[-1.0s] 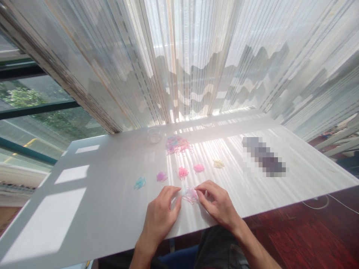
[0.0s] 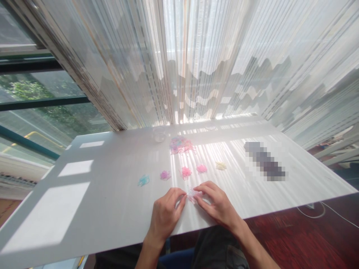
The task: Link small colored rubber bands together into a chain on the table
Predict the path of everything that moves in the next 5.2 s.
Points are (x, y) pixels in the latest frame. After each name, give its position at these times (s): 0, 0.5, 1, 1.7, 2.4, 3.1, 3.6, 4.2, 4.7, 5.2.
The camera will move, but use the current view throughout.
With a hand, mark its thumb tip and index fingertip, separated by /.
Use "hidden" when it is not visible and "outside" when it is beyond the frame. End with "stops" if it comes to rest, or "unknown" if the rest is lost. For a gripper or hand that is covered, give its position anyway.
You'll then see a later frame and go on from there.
small blue rubber band: hidden hidden hidden hidden hidden (192, 198) (165, 191) (141, 182) hidden hidden
left hand: (183, 196)/(186, 197) (184, 197)/(188, 198) (185, 198)/(188, 199) (185, 198)/(188, 197) (185, 200)/(189, 198) (189, 201)/(193, 201) (162, 193)/(164, 193) (136, 185)/(137, 183) (172, 196)/(172, 190) (189, 200)/(190, 199)

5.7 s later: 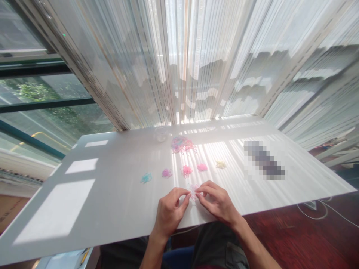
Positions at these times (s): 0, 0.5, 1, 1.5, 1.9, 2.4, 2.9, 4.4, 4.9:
small yellow rubber band: hidden (210, 179) (223, 164) hidden hidden hidden hidden hidden hidden
right hand: (199, 193)/(195, 194) (211, 181)/(210, 182) (225, 165)/(223, 165) (227, 169)/(223, 170) (208, 186)/(204, 187) (200, 191)/(198, 188) (202, 184)/(200, 187) (197, 193)/(193, 193) (196, 191)/(194, 193)

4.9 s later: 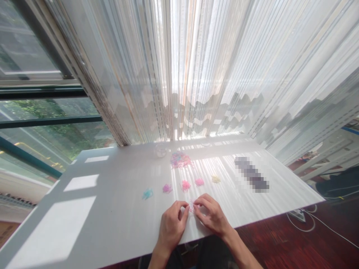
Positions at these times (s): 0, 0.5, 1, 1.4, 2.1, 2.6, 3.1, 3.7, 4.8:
small purple rubber band: hidden hidden hidden hidden (200, 186) (193, 194) (167, 188) hidden hidden
left hand: (187, 208)/(188, 208) (187, 207)/(189, 207) (187, 205)/(187, 206) (186, 206)/(188, 208) (186, 205)/(188, 206) (188, 195)/(191, 197) (165, 190)/(165, 192) (167, 197)/(167, 199) (187, 204)/(189, 201)
right hand: (196, 205)/(194, 207) (196, 205)/(193, 207) (198, 199)/(196, 203) (205, 182)/(203, 185) (203, 186)/(201, 188) (200, 194)/(196, 196) (199, 192)/(197, 196) (199, 192)/(197, 196) (196, 203)/(193, 205)

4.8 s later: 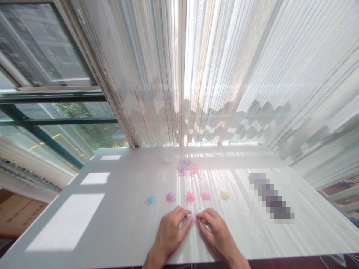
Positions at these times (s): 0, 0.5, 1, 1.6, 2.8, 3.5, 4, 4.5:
left hand: (190, 218)/(192, 216) (191, 218)/(195, 215) (191, 216)/(193, 216) (190, 215)/(192, 215) (191, 217)/(193, 216) (182, 199)/(184, 197) (182, 201)/(183, 194) (187, 198)/(187, 193)

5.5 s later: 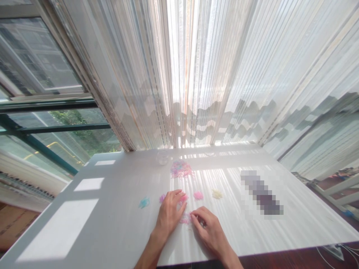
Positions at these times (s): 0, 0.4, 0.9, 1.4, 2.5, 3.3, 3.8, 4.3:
left hand: (182, 202)/(186, 195) (181, 200)/(185, 196) (175, 205)/(177, 200) (176, 202)/(177, 196) (170, 211)/(175, 204) (174, 199)/(177, 200) (176, 195)/(178, 197) (193, 201)/(197, 201)
right hand: (193, 215)/(190, 220) (192, 215)/(190, 220) (192, 215)/(190, 221) (193, 215)/(190, 220) (193, 215)/(191, 221) (194, 215)/(191, 220) (194, 215)/(190, 217) (205, 206)/(204, 203)

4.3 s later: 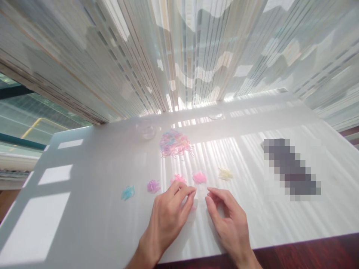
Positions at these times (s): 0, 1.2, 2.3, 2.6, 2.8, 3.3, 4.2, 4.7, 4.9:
left hand: (191, 194)/(196, 191) (188, 181)/(195, 180) (172, 215)/(177, 213) (171, 214)/(175, 214) (171, 214)/(175, 214) (170, 213)/(175, 211) (175, 215)/(179, 206) stops
right hand: (209, 198)/(207, 193) (210, 199)/(204, 197) (200, 191)/(197, 178) (200, 187)/(196, 178) (204, 187)/(200, 179) (206, 186)/(202, 178) (195, 220)/(189, 219) (192, 215)/(190, 219) (187, 215)/(184, 212)

